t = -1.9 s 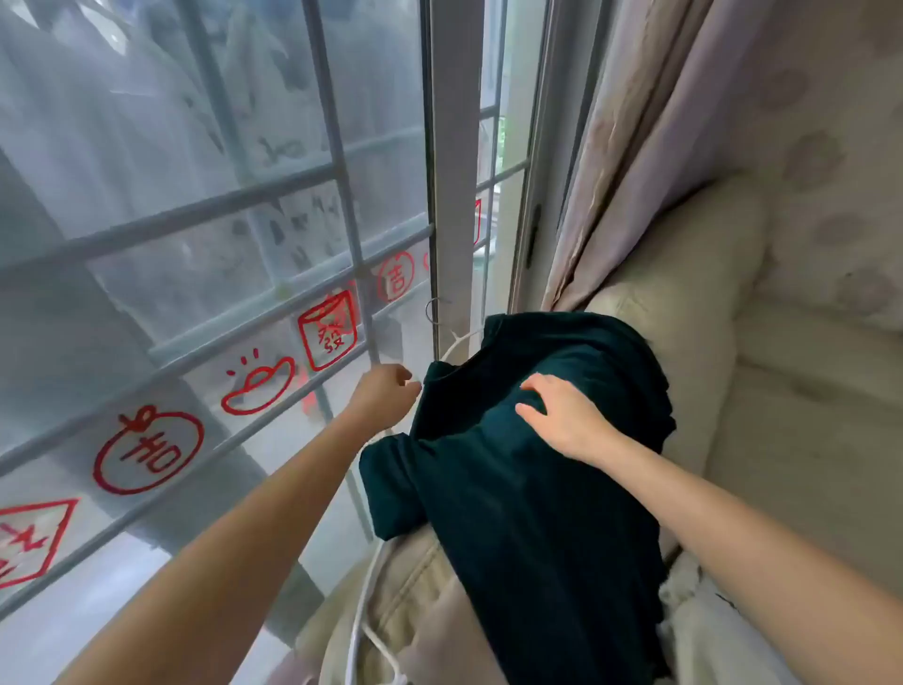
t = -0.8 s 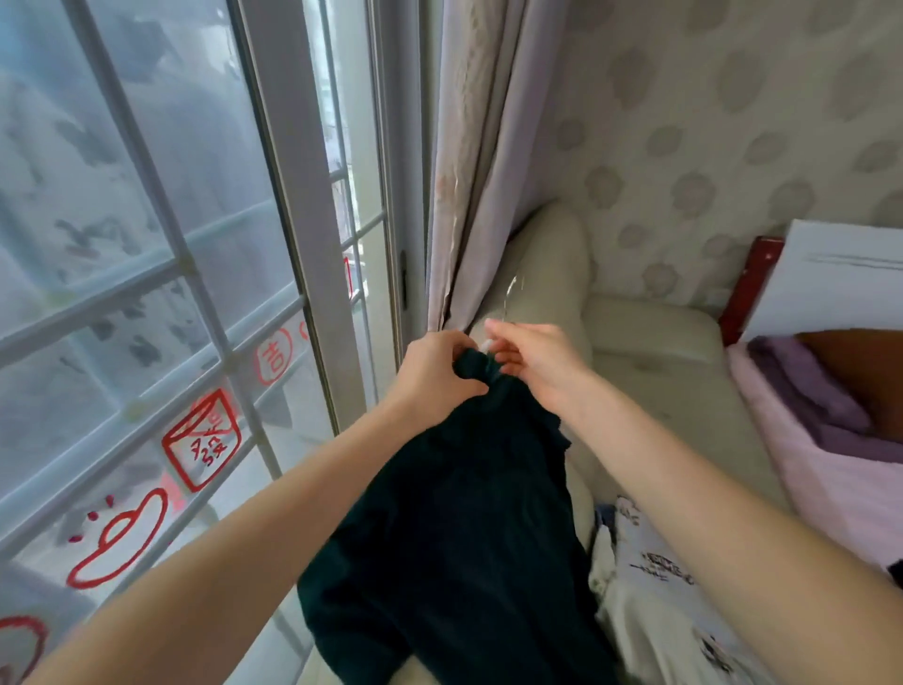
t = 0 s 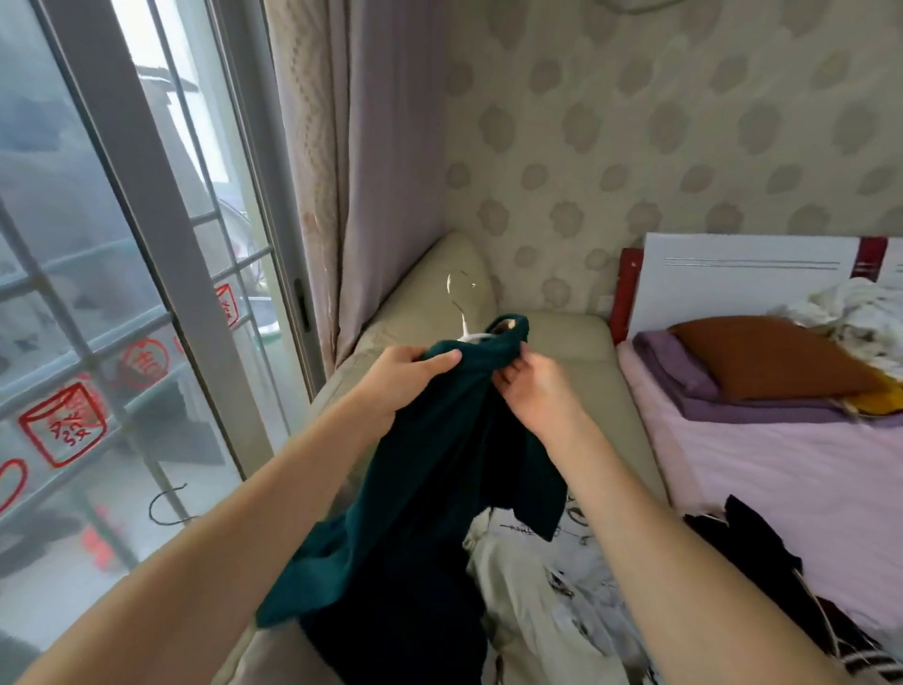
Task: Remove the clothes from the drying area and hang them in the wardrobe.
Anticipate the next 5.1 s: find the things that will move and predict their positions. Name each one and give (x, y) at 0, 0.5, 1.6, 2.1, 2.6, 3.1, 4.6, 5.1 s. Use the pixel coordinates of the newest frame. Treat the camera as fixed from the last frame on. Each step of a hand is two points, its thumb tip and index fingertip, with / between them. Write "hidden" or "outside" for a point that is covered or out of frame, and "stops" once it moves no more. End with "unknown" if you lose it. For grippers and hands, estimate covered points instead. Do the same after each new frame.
dark green shirt on hanger: (416, 501) (470, 599) (421, 646) outside outside (566, 676) (561, 664) (558, 674)
beige garment on white hanger: (282, 653) (282, 653) (362, 681) outside outside outside outside outside
cream top on hanger: (529, 614) (529, 614) (529, 614) (529, 614) (529, 614) (529, 614) (529, 614) outside
white cartoon-print shirt on hanger: (586, 572) (586, 572) (586, 572) (586, 572) (586, 572) (586, 572) (586, 572) (593, 600)
left hand: (459, 356)/(459, 366) (499, 465)/(497, 460) (367, 479)/(378, 486) (577, 542)/(604, 550) (622, 596)/(618, 586) (508, 540)/(519, 545) (575, 565)/(576, 564) (596, 585)/(592, 588)
right hand: (507, 350)/(494, 342) (491, 430)/(505, 437) (433, 472)/(426, 488) (593, 554)/(577, 547) (712, 602)/(688, 600) (648, 567)/(636, 571) (606, 597)/(621, 588) (617, 602)/(611, 595)

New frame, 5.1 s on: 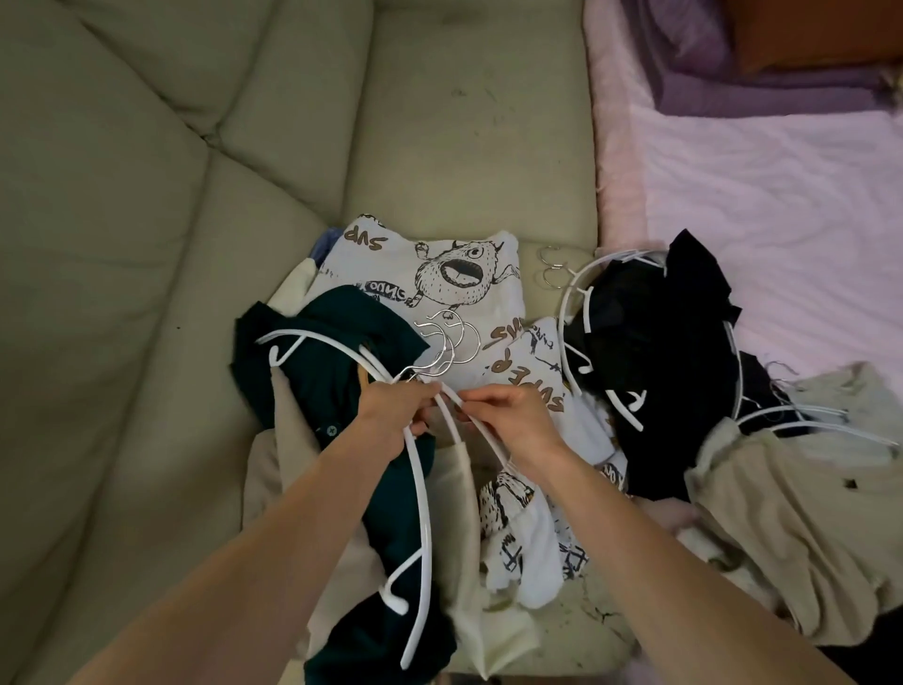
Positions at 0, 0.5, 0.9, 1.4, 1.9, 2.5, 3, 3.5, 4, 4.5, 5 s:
dark green shirt on hanger: (381, 487) (378, 507) (372, 513) (334, 587) hidden hidden hidden hidden hidden hidden hidden
beige garment on white hanger: (296, 494) (313, 539) (306, 556) outside hidden hidden hidden hidden hidden hidden hidden
cream top on hanger: (473, 551) (465, 546) (462, 550) (457, 560) outside hidden hidden hidden hidden hidden hidden
white cartoon-print shirt on hanger: (494, 346) (489, 349) (493, 356) (490, 364) (606, 643) outside outside hidden hidden hidden hidden
left hand: (441, 389)/(434, 394) (446, 391)/(433, 396) (424, 396)/(408, 408) (269, 403)/(252, 425) unknown
right hand: (466, 411)/(461, 399) (465, 421)/(449, 408) (435, 417)/(436, 421) (380, 451)/(388, 464) outside unknown

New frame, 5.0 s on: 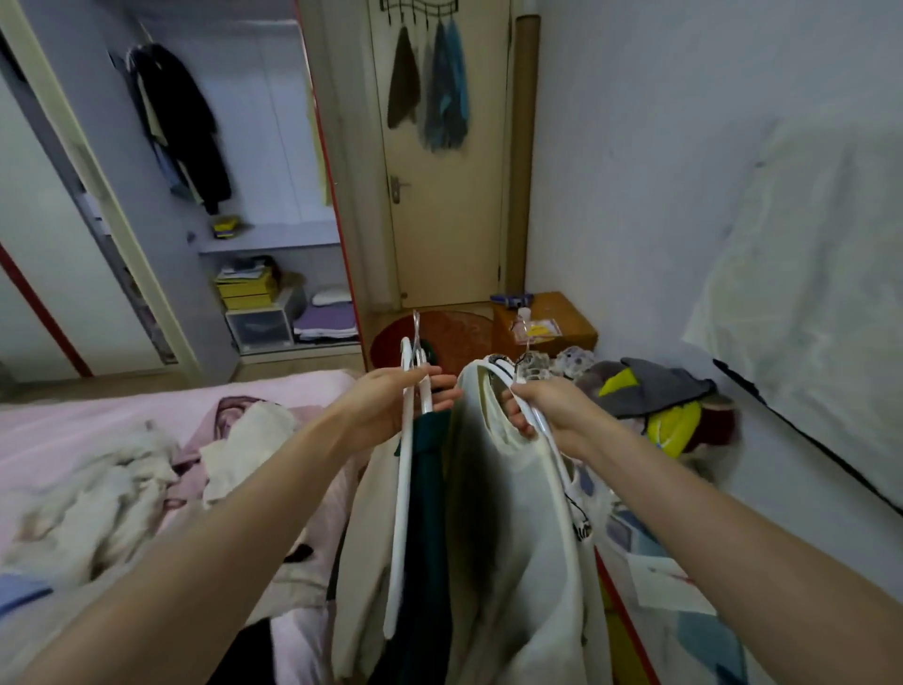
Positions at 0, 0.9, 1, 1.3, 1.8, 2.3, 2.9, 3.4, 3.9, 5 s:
dark green shirt on hanger: (426, 544) (397, 292) (386, 286) (350, 276) (297, 242) (252, 223) (225, 189) (225, 131) (204, 96) (204, 89)
beige garment on white hanger: (370, 551) (367, 283) (357, 273) (331, 257) (288, 222) (229, 211) (215, 191) (213, 136) (197, 107) (197, 98)
cream top on hanger: (508, 537) (416, 272) (408, 266) (375, 253) (314, 229) (265, 211) (228, 184) (230, 126) (208, 95) (220, 89)
white cartoon-print shirt on hanger: (586, 558) (430, 263) (422, 258) (393, 245) (324, 219) (272, 203) (239, 178) (237, 122) (219, 94) (229, 84)
left hand: (429, 368)/(445, 371) (362, 221)/(369, 227) (353, 213)/(359, 217) (319, 203)/(319, 207) (264, 175)/(266, 173) (214, 164)/(217, 160) (207, 137)/(211, 137) (205, 86)/(208, 88) (194, 56)/(197, 56) (190, 44)/(190, 47)
right hand: (510, 393)/(503, 396) (377, 218)/(377, 221) (373, 211)/(373, 216) (347, 204)/(346, 206) (277, 173)/(279, 179) (227, 163)/(230, 165) (209, 137)/(211, 138) (205, 88)/(209, 93) (197, 52)/(198, 56) (204, 39)/(206, 40)

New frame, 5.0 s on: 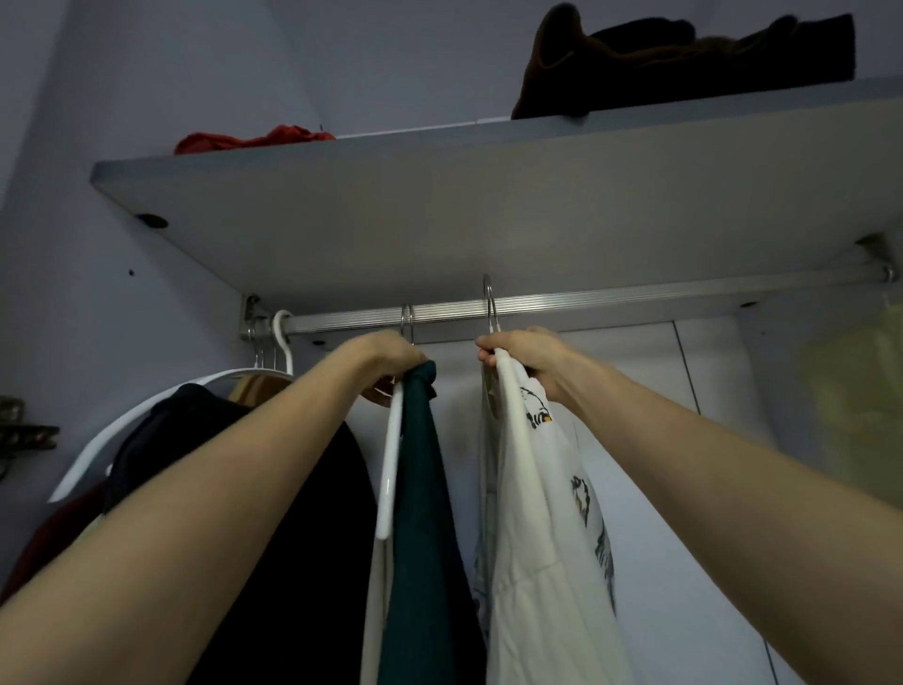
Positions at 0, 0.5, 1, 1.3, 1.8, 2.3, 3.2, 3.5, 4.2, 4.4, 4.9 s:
dark green shirt on hanger: (426, 537) (319, 551) (235, 582) (225, 628) (91, 682) hidden hidden hidden hidden hidden hidden
cream top on hanger: (533, 551) (473, 562) (285, 599) (287, 629) (166, 679) (166, 679) hidden hidden hidden hidden hidden
white cartoon-print shirt on hanger: (581, 516) (524, 524) (367, 561) (375, 580) (329, 678) (329, 678) hidden hidden hidden hidden hidden
left hand: (418, 366)/(416, 375) (311, 369)/(307, 366) (284, 368)/(309, 371) (302, 358)/(306, 377) (623, 577)/(611, 566) unknown
right hand: (475, 346)/(481, 350) (433, 354)/(436, 367) (330, 370)/(319, 380) (344, 362)/(345, 383) (727, 665)/(724, 663) unknown

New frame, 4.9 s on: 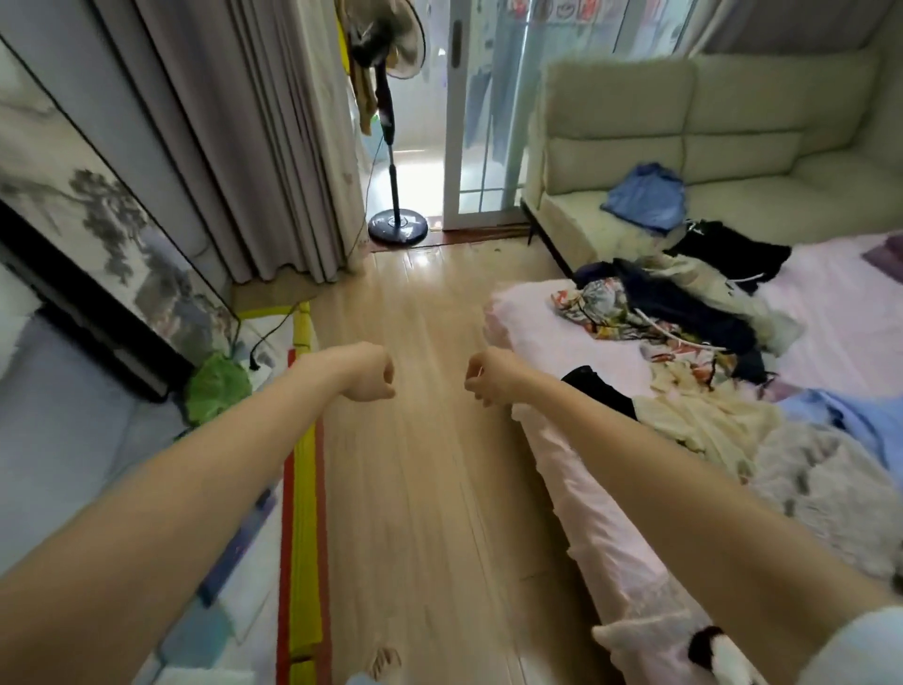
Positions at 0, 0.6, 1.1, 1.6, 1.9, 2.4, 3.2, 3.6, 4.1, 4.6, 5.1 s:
bunch of beige tops on hangers: (720, 294) (720, 294) (720, 294) (720, 294) (720, 294) (720, 294) (704, 263) (709, 252) (704, 250) (706, 240) (701, 252)
left hand: (395, 385)/(385, 380) (431, 187)/(427, 192) (518, 145)/(516, 152) (628, 176)/(620, 180) (668, 192)/(667, 199) (708, 241)/(712, 248) (702, 244)/(708, 241) (706, 233)/(704, 231) (739, 235)/(744, 240) (746, 227)/(750, 232) (737, 242)/(738, 249)
right hand: (469, 379)/(472, 386) (476, 200)/(476, 208) (547, 176)/(546, 185) (639, 225)/(634, 223) (671, 236)/(667, 228) (713, 253)/(715, 261) (727, 254)/(726, 260) (729, 242)/(730, 245) (733, 236)/(734, 237) (739, 226)/(743, 222) (712, 262)/(714, 259)

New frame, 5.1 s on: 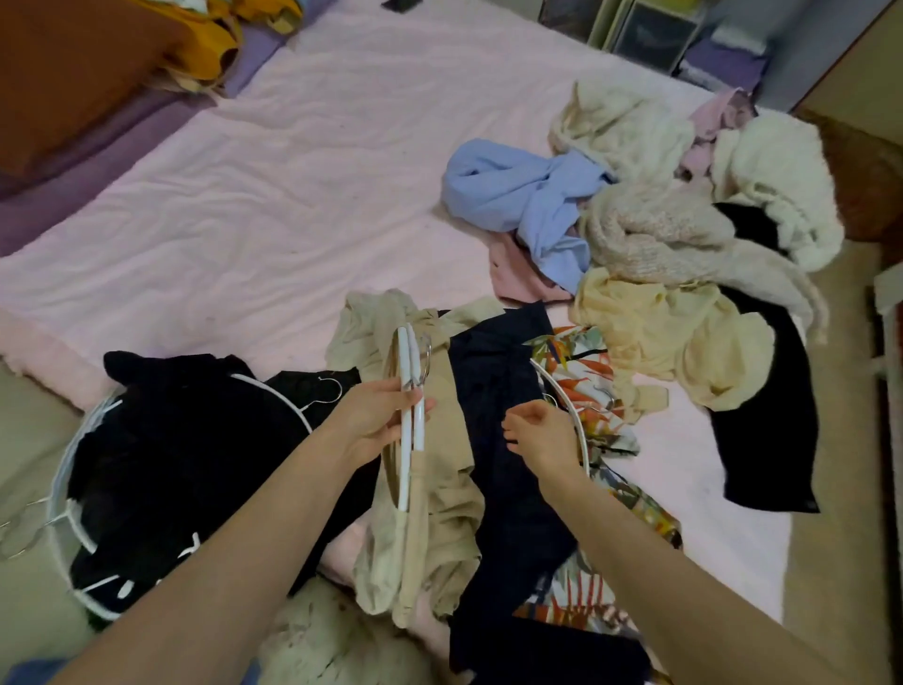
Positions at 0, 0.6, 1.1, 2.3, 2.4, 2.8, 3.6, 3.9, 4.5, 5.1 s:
bunch of beige tops on hangers: (412, 466) (445, 447) (444, 453) hidden hidden hidden outside outside outside outside
navy garment on hanger: (511, 466) (520, 466) (529, 481) hidden hidden hidden hidden hidden outside outside
left hand: (421, 396)/(425, 388) (499, 382)/(501, 377) (471, 376)/(477, 375) unknown
right hand: (510, 415)/(504, 413) (567, 422)/(573, 428) (510, 412)/(532, 432) unknown

